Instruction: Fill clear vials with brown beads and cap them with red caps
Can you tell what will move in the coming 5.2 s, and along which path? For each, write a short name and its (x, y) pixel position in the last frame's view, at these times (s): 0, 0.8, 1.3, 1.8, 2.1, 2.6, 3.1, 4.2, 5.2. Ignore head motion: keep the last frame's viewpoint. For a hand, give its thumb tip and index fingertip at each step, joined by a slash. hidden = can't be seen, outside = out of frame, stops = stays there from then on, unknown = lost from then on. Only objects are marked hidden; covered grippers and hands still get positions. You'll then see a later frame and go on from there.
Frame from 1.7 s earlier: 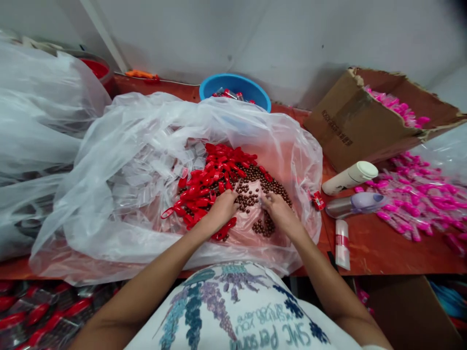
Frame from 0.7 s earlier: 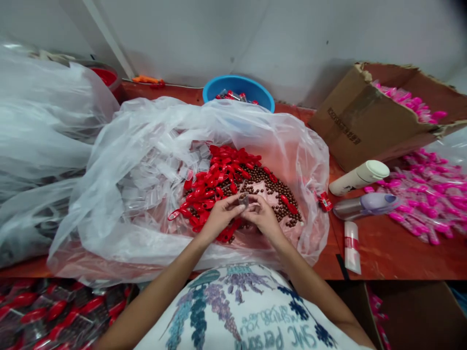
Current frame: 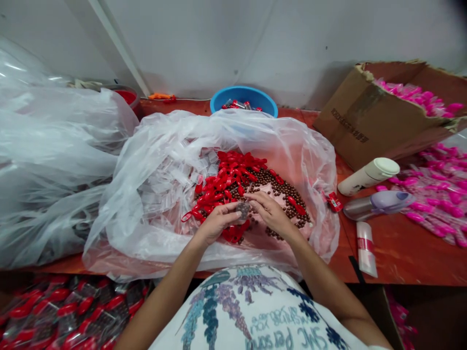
clear plastic vial: (242, 210) (234, 216) (238, 225) (219, 210) (227, 220) (236, 222) (239, 221) (241, 232) (238, 238)
red cap with loop: hidden hidden hidden hidden (250, 212) (241, 215) (246, 213) (243, 217) (239, 225)
left hand: (244, 214)/(249, 204) (232, 218)/(238, 208) (238, 227)/(246, 215) (218, 214)/(221, 201) (227, 222)/(231, 208) (242, 227)/(244, 210) (241, 223)/(241, 204) (234, 207)/(250, 206) (236, 217)/(245, 214)
right hand: (252, 204)/(244, 196) (248, 210)/(242, 209) (245, 221)/(234, 213) (240, 239)/(233, 234) (247, 217)/(242, 209) (250, 222)/(238, 211) (239, 234)/(241, 209) (240, 244)/(244, 206) (243, 247)/(235, 222)

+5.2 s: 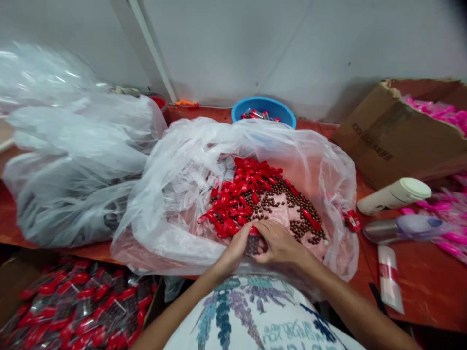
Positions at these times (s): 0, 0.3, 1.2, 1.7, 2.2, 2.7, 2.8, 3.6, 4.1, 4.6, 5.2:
clear plastic vial: (252, 244) (263, 198) hidden hidden hidden hidden hidden hidden hidden hidden hidden
red cap with loop: (254, 231) (263, 189) hidden hidden hidden hidden hidden hidden hidden hidden hidden
clear plastic vial: hidden hidden (264, 209) (282, 187) (283, 191) (278, 204) (275, 208) (277, 218) (274, 223) (260, 227) (263, 231)
red cap with loop: hidden hidden hidden hidden hidden (298, 187) (300, 189) (283, 211) (278, 213) (264, 216) (267, 221)
left hand: (251, 223)/(260, 221) (218, 191)/(223, 184) (269, 214)/(263, 208) (287, 193)/(281, 183) (295, 193)/(293, 187) (281, 210)/(282, 200) (279, 214)/(281, 202) (281, 224)/(283, 214) (274, 213)/(280, 211) (262, 211)/(268, 207) (264, 210)/(274, 215)
right hand: (257, 254)/(250, 228) (265, 208)/(258, 183) (304, 218)/(300, 214) (299, 223)/(293, 217) (305, 218)/(297, 210) (297, 192)/(296, 181) (294, 195)/(295, 184) (277, 230)/(281, 207) (272, 234)/(277, 210) (283, 219)/(279, 206) (273, 221)/(267, 217)

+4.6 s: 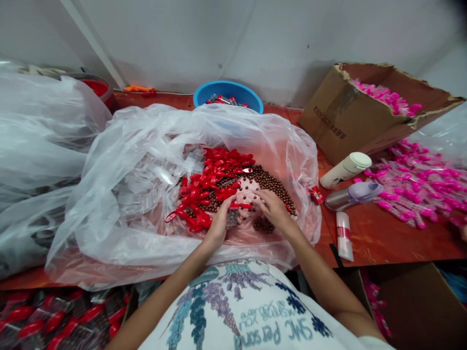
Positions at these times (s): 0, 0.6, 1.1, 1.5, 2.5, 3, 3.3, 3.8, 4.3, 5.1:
clear plastic vial: (231, 217) (235, 221) (233, 216) (235, 220) (241, 231) (253, 124) hidden hidden hidden hidden
red cap with loop: (235, 205) (236, 210) (235, 205) (239, 209) (243, 219) (261, 113) hidden hidden hidden hidden
clear plastic vial: hidden hidden hidden hidden hidden hidden hidden (232, 190) (270, 212) (279, 179)
left hand: (231, 200)/(238, 196) (233, 200)/(246, 203) (227, 193)/(242, 194) (230, 196)/(246, 198) (236, 212)/(243, 208) (167, 186)/(175, 179) (188, 177)/(202, 168) (232, 193)/(235, 183) (272, 212)/(268, 203) (279, 181)/(276, 174)
right hand: (254, 205)/(249, 194) (241, 209)/(235, 206) (242, 217)/(238, 199) (243, 220)/(253, 192) (240, 241)/(239, 213) (248, 137)/(256, 111) (246, 137)/(247, 117) (280, 204)/(276, 197) (286, 204)/(283, 195) (285, 204)/(284, 193)

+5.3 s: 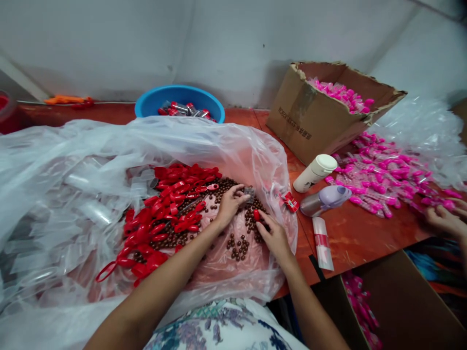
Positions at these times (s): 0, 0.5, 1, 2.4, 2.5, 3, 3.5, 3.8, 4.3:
clear plastic vial: (249, 193) (226, 215) (209, 235) (192, 262) (190, 263) (191, 272) (192, 268) (190, 270) (186, 272)
red cap with loop: (257, 215) (254, 218) (222, 221) (195, 245) (195, 248) (194, 255) stops
left hand: (249, 197)/(246, 187) (225, 226)/(224, 209) (210, 246)/(213, 222) (183, 235)/(211, 245) (189, 233)/(208, 253) (194, 240)/(206, 261) (189, 235)/(205, 262) (187, 237)/(204, 267) (188, 237)/(201, 268)
right hand: (260, 224)/(257, 210) (257, 219)/(261, 204) (232, 225)/(240, 220) (197, 274)/(192, 246) (201, 268)/(193, 248) (207, 257)/(193, 255) (205, 255)/(194, 249) (204, 260)/(191, 253) (198, 268)/(189, 248)

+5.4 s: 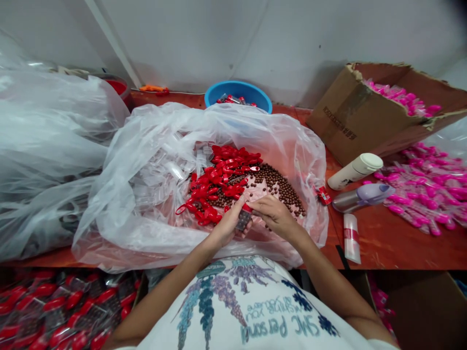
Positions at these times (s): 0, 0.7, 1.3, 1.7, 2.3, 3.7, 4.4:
clear plastic vial: (243, 221) (243, 220) (245, 218) (242, 211) (244, 219) (258, 240) hidden
red cap with loop: (247, 208) (245, 207) (245, 207) (243, 199) (247, 206) (256, 229) hidden
left hand: (245, 197)/(252, 220) (241, 194)/(252, 218) (242, 198)/(244, 205) (240, 193)/(252, 203) (244, 196)/(254, 211) (181, 182)/(187, 177) (229, 216)/(235, 196)
right hand: (257, 211)/(245, 206) (252, 214)/(244, 205) (244, 225)/(240, 203) (256, 209)/(258, 197) (243, 226)/(248, 200) (256, 252)/(254, 226) (245, 223)/(244, 204)

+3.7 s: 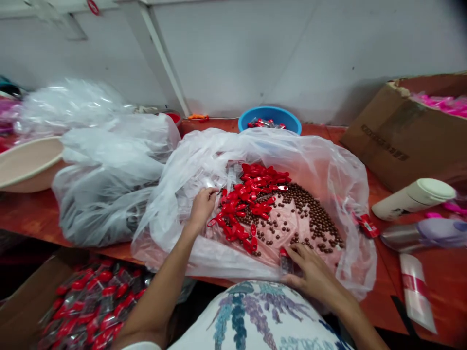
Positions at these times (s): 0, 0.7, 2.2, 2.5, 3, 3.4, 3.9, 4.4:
clear plastic vial: hidden (266, 229) (314, 214) (296, 207) (287, 211) (281, 216) (276, 222) (272, 227)
left hand: (216, 195)/(221, 191) (260, 234)/(265, 214) (271, 243)/(274, 238) (271, 243)/(274, 237) (275, 233)/(274, 214) (276, 229)/(277, 211) (272, 228)/(276, 213) (270, 231)/(274, 218)
right hand: (286, 280)/(283, 249) (275, 244)/(273, 224) (313, 219)/(314, 213) (294, 211)/(293, 202) (279, 218)/(285, 207) (276, 224)/(278, 206) (281, 219)/(274, 211) (281, 222)/(277, 221)

